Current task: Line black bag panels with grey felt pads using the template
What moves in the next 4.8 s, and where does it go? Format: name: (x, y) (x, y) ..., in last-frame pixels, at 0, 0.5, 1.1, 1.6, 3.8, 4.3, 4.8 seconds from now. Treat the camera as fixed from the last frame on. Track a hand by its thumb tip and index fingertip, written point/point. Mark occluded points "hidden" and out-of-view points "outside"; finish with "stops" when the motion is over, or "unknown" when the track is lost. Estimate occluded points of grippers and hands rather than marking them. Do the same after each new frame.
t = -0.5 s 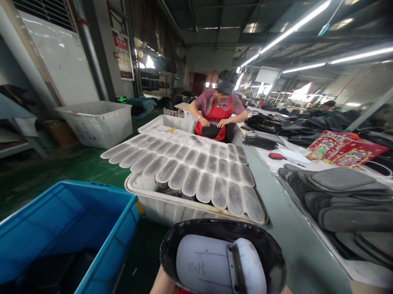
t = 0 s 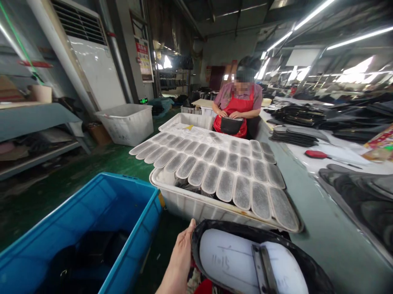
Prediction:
white hinged oval template: (251, 265) (257, 270) (251, 268) (253, 269) (256, 268) (260, 270) (252, 270)
left hand: (201, 222)/(204, 233) (202, 240)/(205, 244) (199, 234)/(204, 232) (201, 232)/(202, 234) (195, 248)/(203, 254) (196, 250)/(204, 252) unknown

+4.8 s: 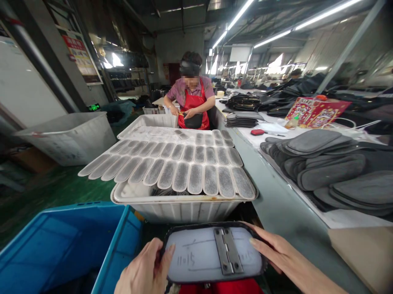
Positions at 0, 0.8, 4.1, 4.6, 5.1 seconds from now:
right hand: (250, 235)/(240, 224) (233, 221)/(236, 229) unknown

